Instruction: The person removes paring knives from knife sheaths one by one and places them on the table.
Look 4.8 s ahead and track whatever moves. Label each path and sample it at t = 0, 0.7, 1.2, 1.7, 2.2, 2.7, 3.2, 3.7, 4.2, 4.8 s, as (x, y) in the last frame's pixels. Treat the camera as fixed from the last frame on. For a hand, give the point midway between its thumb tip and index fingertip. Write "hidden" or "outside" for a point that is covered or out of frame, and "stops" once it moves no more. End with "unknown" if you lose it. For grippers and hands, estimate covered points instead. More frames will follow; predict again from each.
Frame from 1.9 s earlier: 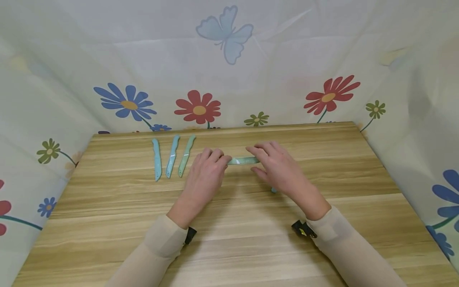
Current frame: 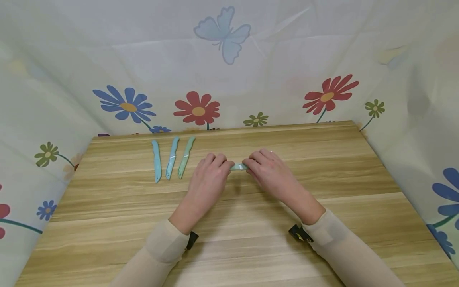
green-handled paring knife: (236, 167) (236, 167) (236, 167) (235, 167) (234, 167) (233, 167) (232, 166) (230, 166) stops
left hand: (226, 167) (227, 167) (226, 167) (225, 167) (223, 167) (223, 167) (221, 167) (220, 167) (218, 166) (216, 165)

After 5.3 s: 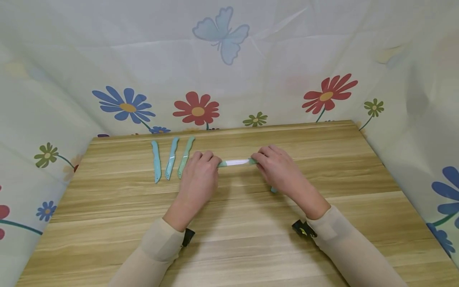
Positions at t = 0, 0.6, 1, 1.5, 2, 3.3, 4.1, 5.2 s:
green-handled paring knife: (224, 163) (222, 162) (220, 160) (221, 161) (223, 161) (248, 166) (252, 166) (253, 168)
green knife sheath: (255, 161) (258, 159) (259, 159) (262, 158) (266, 158) (261, 161) hidden hidden
left hand: (213, 163) (211, 162) (211, 163) (212, 165) (216, 166) (242, 171) (245, 169) (247, 170)
right hand: (249, 161) (253, 159) (253, 158) (255, 158) (258, 156) (256, 160) (257, 164) (257, 165)

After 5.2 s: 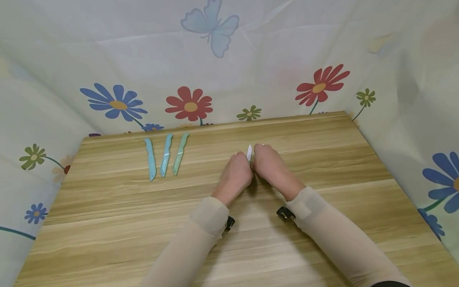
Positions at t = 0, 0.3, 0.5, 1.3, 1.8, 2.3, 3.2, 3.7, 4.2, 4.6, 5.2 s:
green-handled paring knife: (181, 150) (181, 150) (181, 150) (181, 150) (181, 150) (183, 148) (189, 151) (191, 151) (192, 151) (197, 149) (204, 146)
green knife sheath: (177, 164) (177, 164) (177, 164) (177, 164) (177, 164) (179, 163) (193, 163) (196, 162) (199, 161) (205, 158) (214, 154)
left hand: (242, 165) (240, 164) (235, 158) (197, 143) (183, 137) (183, 139) (182, 142) (181, 145) (181, 144) (183, 140) (185, 132)
right hand: (252, 160) (250, 157) (245, 155) (222, 154) (208, 157) (204, 161) (197, 170) (198, 172) (203, 169) (209, 165) (218, 160)

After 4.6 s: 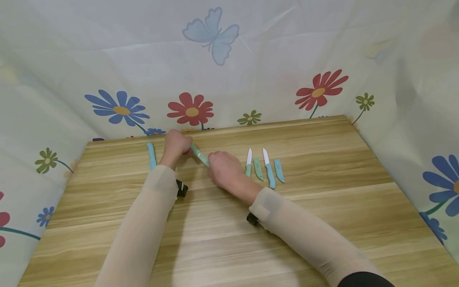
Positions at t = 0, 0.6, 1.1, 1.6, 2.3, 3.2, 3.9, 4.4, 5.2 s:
green-handled paring knife: (198, 153) (204, 150) (211, 149) (219, 150) (225, 157) (228, 159) (226, 159) stops
green knife sheath: (206, 162) (214, 158) (225, 155) (234, 152) (241, 155) (243, 157) (240, 157) stops
left hand: (184, 144) (187, 136) (190, 136) (198, 145) (202, 153) (206, 157) (209, 156) (215, 158) (216, 160)
right hand: (210, 169) (218, 164) (227, 158) (237, 154) (243, 156) (244, 157) (241, 158) stops

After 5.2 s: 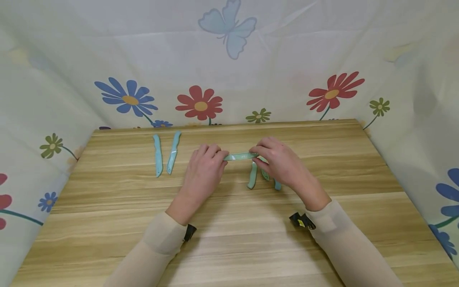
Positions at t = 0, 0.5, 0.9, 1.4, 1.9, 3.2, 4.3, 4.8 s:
right hand: (246, 157) (246, 158) (242, 156) (235, 161) (236, 161) stops

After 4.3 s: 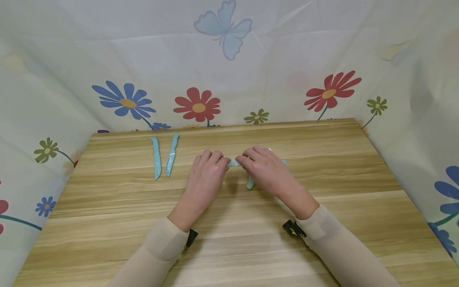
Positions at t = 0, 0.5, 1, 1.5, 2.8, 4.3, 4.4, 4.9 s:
green knife sheath: (240, 163) (241, 162) (242, 162) (244, 161) (246, 160) (249, 159) stops
left hand: (224, 164) (222, 163) (221, 164) (219, 162) (218, 162) stops
right hand: (236, 162) (237, 162) (238, 161) (239, 160) (242, 159) stops

